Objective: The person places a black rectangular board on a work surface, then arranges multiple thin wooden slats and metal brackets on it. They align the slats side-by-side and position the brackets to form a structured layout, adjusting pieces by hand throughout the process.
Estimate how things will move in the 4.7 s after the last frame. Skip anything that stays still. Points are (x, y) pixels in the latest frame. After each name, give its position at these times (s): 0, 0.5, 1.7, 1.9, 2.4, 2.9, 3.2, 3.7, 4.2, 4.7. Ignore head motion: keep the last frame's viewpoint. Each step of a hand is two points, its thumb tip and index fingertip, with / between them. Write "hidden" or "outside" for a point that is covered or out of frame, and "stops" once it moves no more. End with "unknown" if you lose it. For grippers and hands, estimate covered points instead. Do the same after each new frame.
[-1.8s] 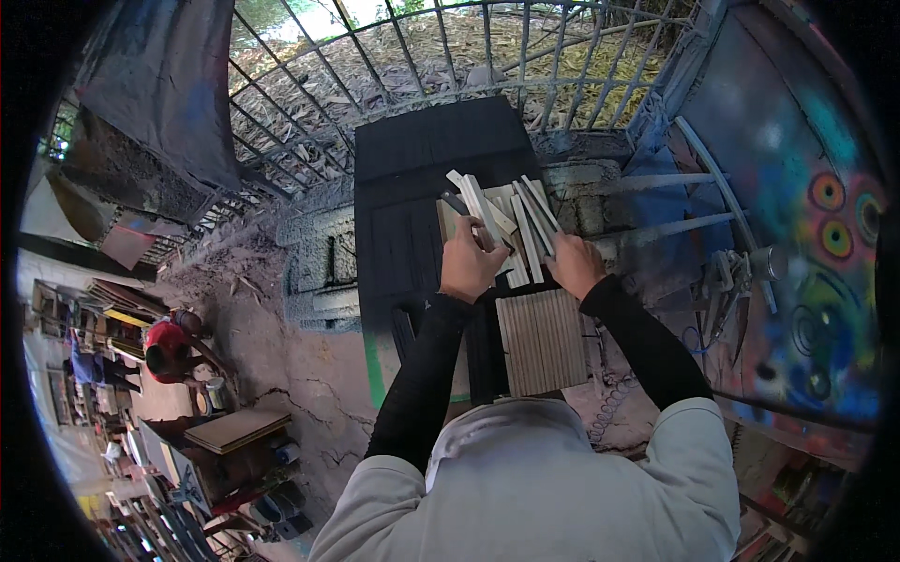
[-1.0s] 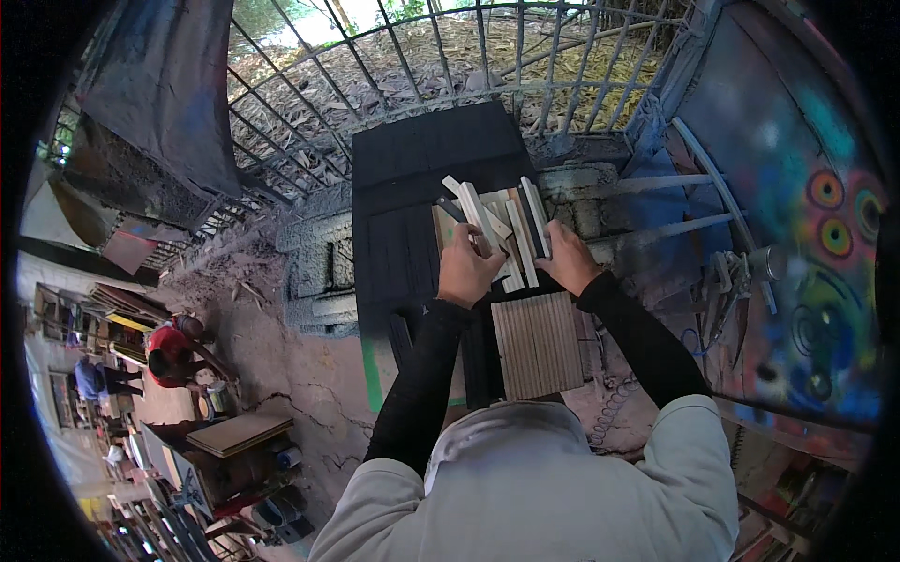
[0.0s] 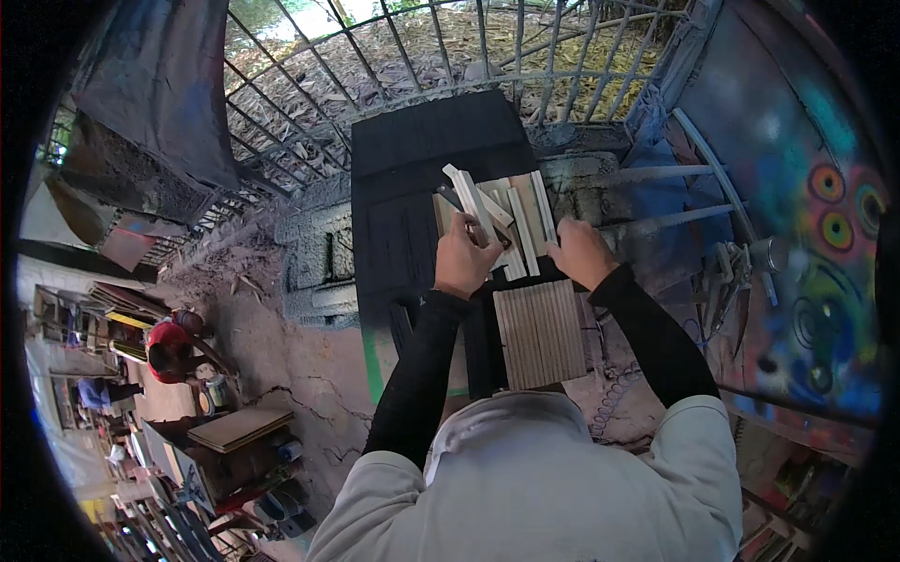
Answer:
bundle of wooden slats: (474, 205) (463, 209) (408, 224) (416, 221) (420, 219) (415, 219) (414, 221) (416, 220) (412, 221) (409, 222)
thin wooden slat: (481, 195) (481, 195) (498, 197) (520, 208) (527, 207) (527, 205) (527, 205) hidden hidden hidden
black-faced wooden slat: (456, 200) (456, 200) (456, 200) (456, 200) (456, 200) (456, 200) (472, 216) (522, 212) (518, 208) hidden
loose group of wooden slats: (515, 237) (515, 237) (515, 237) (515, 237) (515, 237) (515, 237) (515, 237) (515, 237) (515, 237) (502, 224)
left hand: (496, 241)/(477, 228) (483, 245)/(462, 230) (434, 257)/(412, 246) (441, 255)/(419, 244) (442, 255)/(423, 246) (439, 256)/(418, 248) (437, 258)/(416, 249) (439, 257)/(418, 247) (436, 257)/(416, 247) (432, 257)/(411, 249)
right hand: (546, 252)/(561, 242) (533, 258)/(544, 254) (524, 226)/(531, 216) (534, 233)/(541, 225) (533, 238)/(532, 228) (523, 235)/(527, 225) (505, 240)/(512, 229) (536, 238)/(542, 228) (514, 240)/(521, 228) (508, 230)/(516, 212)

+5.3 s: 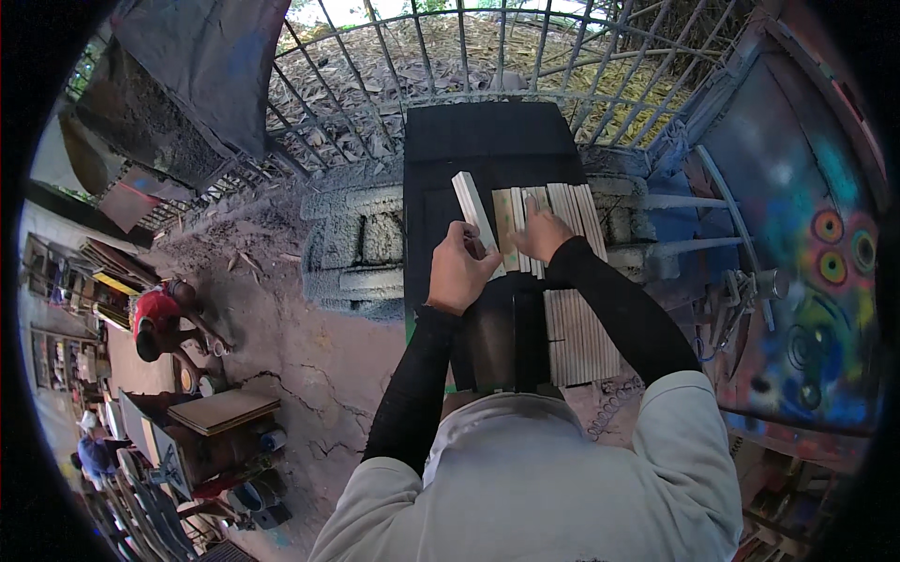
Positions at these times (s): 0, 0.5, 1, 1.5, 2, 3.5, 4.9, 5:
bundle of wooden slats: (474, 212) (508, 209) (527, 216) (532, 220) stops
loose group of wooden slats: (532, 225) (550, 217) (558, 222) (568, 216) stops
left hand: (496, 251)/(473, 239) (525, 244)/(506, 225) (543, 241)/(522, 214) (559, 274)/(524, 216) (557, 283)/(530, 218) (549, 280)/(540, 222) (600, 272)/(592, 233) (598, 271)/(591, 233)
right hand: (518, 235)/(537, 207) (536, 229)/(546, 207) (560, 227)/(568, 216) (610, 270)/(613, 253) (556, 168)/(545, 167) (541, 181)/(522, 183) (575, 179)/(561, 184) (576, 178)/(561, 183)

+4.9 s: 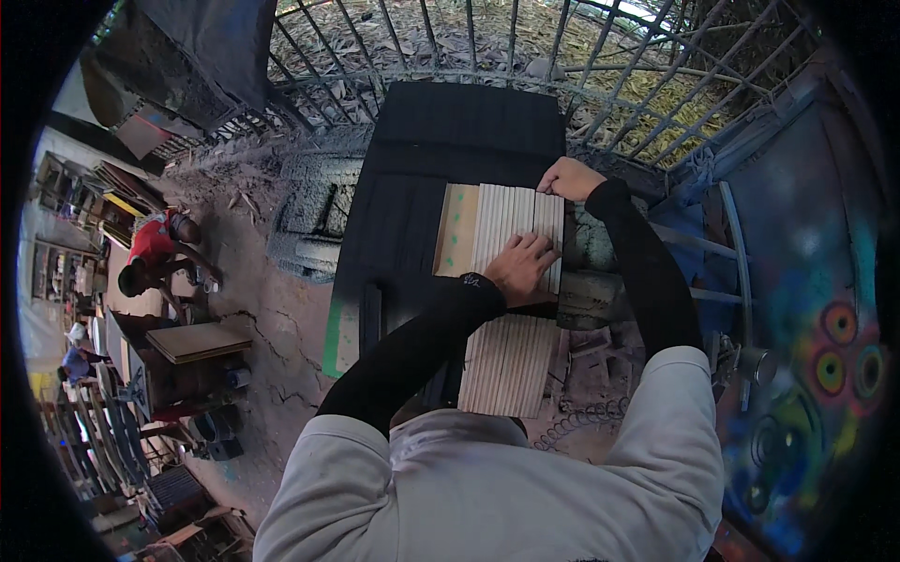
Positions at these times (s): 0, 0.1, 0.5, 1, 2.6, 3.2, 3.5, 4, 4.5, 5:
wide block of black-edged slats: (398, 222) (398, 222) (398, 222) (398, 222) (417, 214) (432, 145) (428, 183) (431, 215) (434, 222) (433, 224)
left hand: (554, 298)/(556, 252) (552, 297)/(555, 252) (545, 298)/(551, 250) (494, 238)/(471, 211) (383, 182)/(370, 192) (388, 144)/(373, 130) (388, 205)/(370, 172) (402, 248)/(388, 215) (396, 237)/(388, 224) (398, 238)/(393, 222)
right hand: (556, 186)/(540, 189) (558, 185)/(540, 187) (547, 187)/(531, 186) (601, 214)/(593, 215) (448, 197)/(463, 201) (460, 152)/(494, 151) (450, 209)/(488, 191) (459, 261)/(480, 236) (462, 257)/(484, 248) (466, 247)/(487, 246)

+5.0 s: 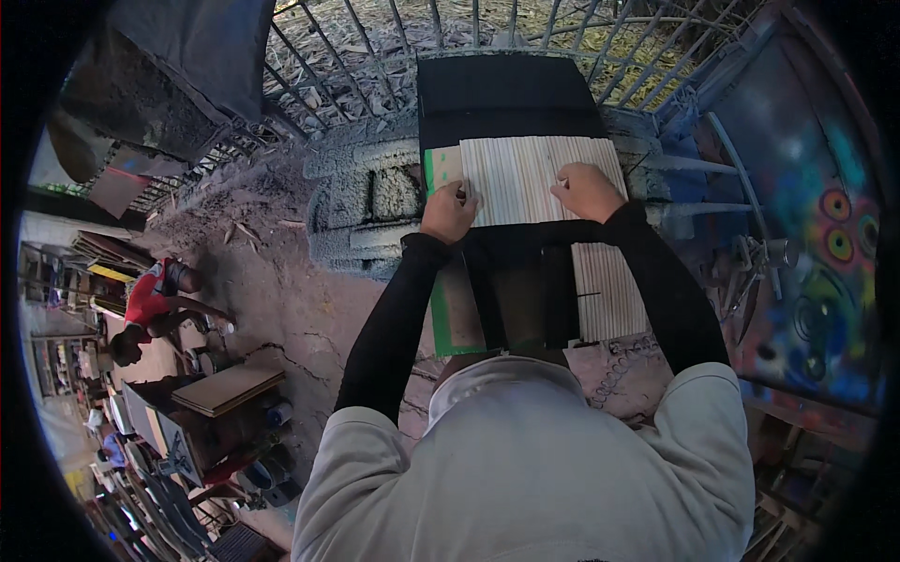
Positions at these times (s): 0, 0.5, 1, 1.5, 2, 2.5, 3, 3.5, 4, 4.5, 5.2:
small stack of black-edged slats: (560, 296) (560, 296) (550, 294) (469, 193) (449, 176) (444, 176) (451, 176) (453, 177) (445, 182) stops
small stack of black-edged slats: (487, 296) (487, 296) (487, 296) (487, 296) (487, 296) (487, 296) (487, 296) (488, 291) (512, 289) (489, 246) (443, 182)
left hand: (475, 201)/(462, 189) (473, 286)/(449, 277) (475, 295)/(458, 280) (479, 208)/(456, 199) (465, 190)/(443, 189) (455, 189)/(437, 187) (466, 189)/(444, 181) (471, 191)/(452, 183) (455, 235)/(473, 243) (485, 276)/(500, 265) (413, 192)/(416, 187)
right hand: (553, 192)/(566, 190) (545, 346)/(562, 320) (546, 331)/(561, 301) (498, 247)/(498, 223) (513, 311)/(515, 288) (507, 331)/(504, 311) (511, 321)/(516, 298) (480, 309)/(496, 278) (526, 296)/(523, 270) (525, 249)/(533, 212) (446, 219)/(457, 201)

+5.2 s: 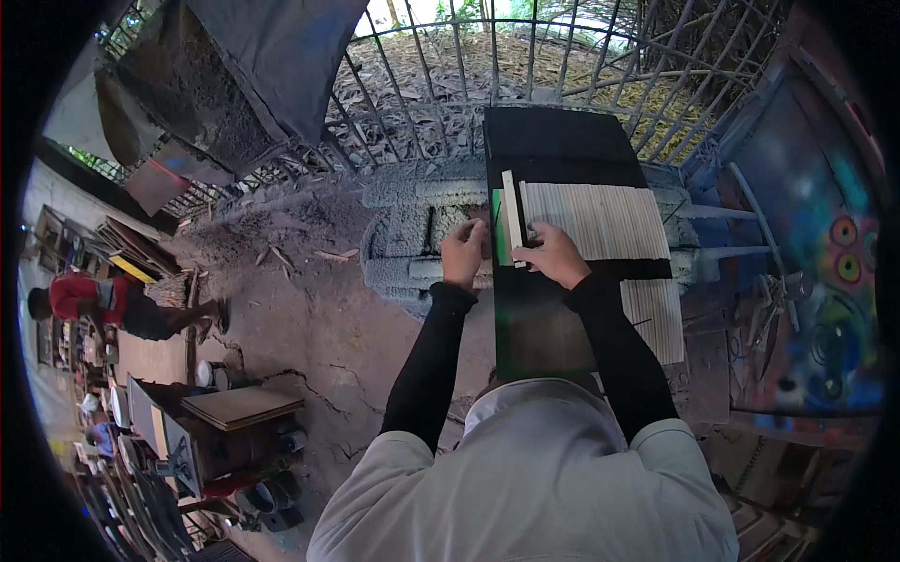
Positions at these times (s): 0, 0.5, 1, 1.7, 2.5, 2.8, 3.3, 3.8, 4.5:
left hand: (484, 225)/(485, 222) (500, 223)/(495, 213) (501, 218)/(493, 204) (500, 219)/(492, 209) (500, 219)/(491, 207) (498, 221)/(488, 211) (499, 228)/(486, 222) (496, 249)/(481, 245) (517, 270)/(492, 258)
right hand: (516, 252)/(524, 238) (504, 252)/(518, 241) (499, 252)/(508, 244) (500, 256)/(514, 229) (507, 266)/(511, 234) (529, 180)/(510, 156) (520, 203)/(502, 195) (549, 170)/(533, 157) (526, 246)/(522, 228)

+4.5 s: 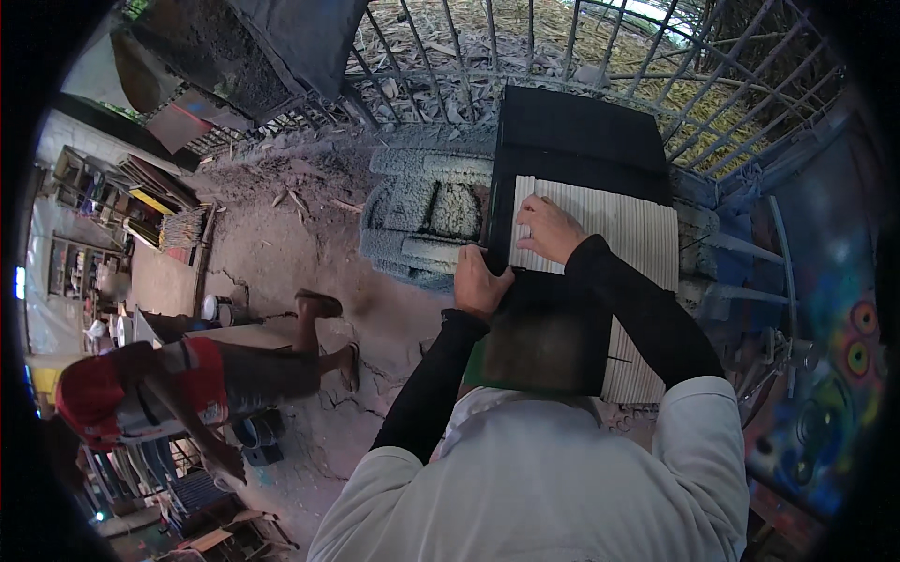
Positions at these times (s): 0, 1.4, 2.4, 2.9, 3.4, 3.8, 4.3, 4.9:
small stack of black-edged slats: (499, 223) (585, 225) (507, 216) (506, 214) (505, 213) (505, 214) (505, 216) (505, 221)
left hand: (508, 270)/(483, 252) (512, 219)/(518, 198) (494, 224)/(496, 213) (490, 225)/(492, 216) (488, 225)/(491, 222) (495, 225)/(491, 220) (497, 227)/(489, 220) (520, 282)/(484, 238)
right hand: (523, 245)/(523, 225) (616, 228)/(598, 212) (495, 226)/(519, 218) (489, 227)/(511, 218) (489, 234)/(510, 223) (489, 248)/(507, 224) (504, 242)/(510, 216) (536, 191)/(536, 179)

